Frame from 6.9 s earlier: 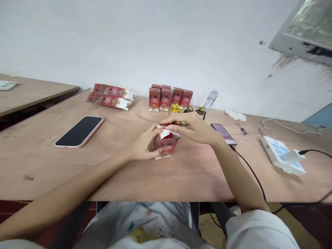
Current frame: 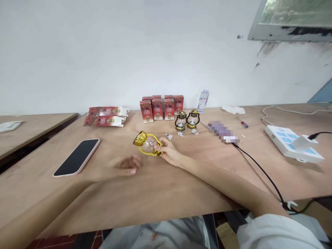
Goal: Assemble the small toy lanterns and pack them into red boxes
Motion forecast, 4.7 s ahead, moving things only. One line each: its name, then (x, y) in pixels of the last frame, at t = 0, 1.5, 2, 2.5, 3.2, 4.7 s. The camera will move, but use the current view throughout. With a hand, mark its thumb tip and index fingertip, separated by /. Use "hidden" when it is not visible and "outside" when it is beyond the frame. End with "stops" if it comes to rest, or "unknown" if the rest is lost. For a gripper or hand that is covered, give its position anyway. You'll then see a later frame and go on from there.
gold toy lantern: (147, 143) (142, 140) (152, 147) stops
right hand: (153, 149)/(160, 144) (163, 143)/(159, 144) (158, 148)/(157, 150) (159, 149)/(155, 148) (158, 149)/(153, 149) (169, 143)/(166, 143)

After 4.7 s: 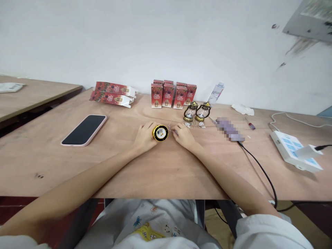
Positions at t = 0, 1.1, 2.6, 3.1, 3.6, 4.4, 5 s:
gold toy lantern: (160, 133) (161, 136) hidden (166, 132) (171, 128) (155, 125) (154, 124)
small white battery cover: hidden hidden hidden hidden (180, 133) (171, 134) (165, 134)
left hand: (158, 136)/(161, 129) (163, 137)/(164, 131) (176, 172)/(179, 151) unknown
right hand: (174, 132)/(171, 131) (168, 135)/(165, 134) unknown

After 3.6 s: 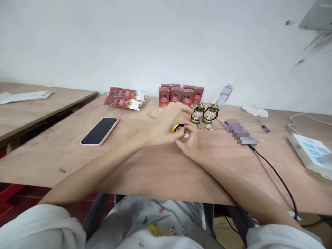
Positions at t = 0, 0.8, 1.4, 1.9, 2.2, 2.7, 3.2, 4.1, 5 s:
gold toy lantern: (178, 129) (163, 127) (162, 126) (169, 133) (169, 134) (170, 134) (170, 134) (163, 126) (165, 127)
small white battery cover: (187, 135) (178, 135) (173, 135) (171, 138) (169, 137) (170, 135) (172, 147) (175, 167) (175, 167)
left hand: (186, 130)/(193, 114) (168, 130)/(165, 123) (167, 129)/(164, 122) (169, 135)/(172, 128) (170, 136)/(173, 129) (169, 136)/(173, 129) (172, 137)/(172, 129) (168, 130)/(164, 122) (169, 131)/(166, 124)
right hand: (172, 136)/(182, 126) (184, 140)/(183, 135) (174, 133)/(175, 130) (173, 144)/(166, 145) (173, 148)/(167, 152) (174, 143)/(165, 144) (176, 138)/(173, 138) (178, 178)/(170, 162) (167, 184)/(157, 168)

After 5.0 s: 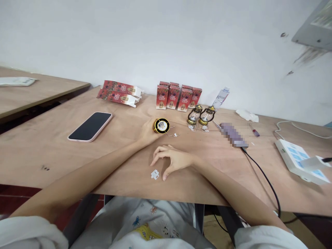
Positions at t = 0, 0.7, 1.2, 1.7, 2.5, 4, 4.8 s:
gold toy lantern: (161, 126) (162, 126) (162, 127) (165, 133) stops
small white battery cover: (155, 174) (155, 171) (161, 152) (167, 134) (167, 134) stops
left hand: (165, 131)/(163, 123) (165, 131)/(163, 122) (162, 131)/(164, 124) (169, 136)/(168, 128) stops
right hand: (161, 185)/(151, 168) (151, 182)/(150, 175) (160, 146)/(162, 147) (168, 137)/(168, 140) (170, 140)/(165, 140) (170, 139)/(165, 138) (173, 137)/(166, 134)

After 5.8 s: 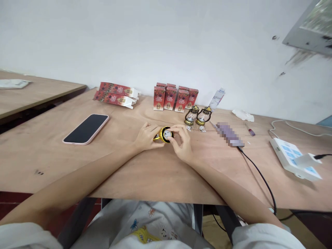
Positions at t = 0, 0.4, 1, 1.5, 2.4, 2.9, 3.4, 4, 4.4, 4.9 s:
left hand: (164, 142)/(163, 133) (165, 143)/(164, 132) (165, 141)/(163, 131) (165, 141)/(163, 131) (164, 137)/(162, 127) (160, 133)/(164, 126) (162, 135)/(163, 128) (163, 135)/(163, 129) (163, 135)/(164, 129) (165, 137)/(165, 129)
right hand: (169, 136)/(168, 131) (166, 137)/(170, 127) (167, 138)/(165, 135) (167, 138)/(166, 137) (176, 133)/(174, 126) (174, 136)/(169, 134) (172, 135)/(170, 136) (173, 131)/(173, 133) (175, 133)/(172, 135) (173, 137)/(167, 138)

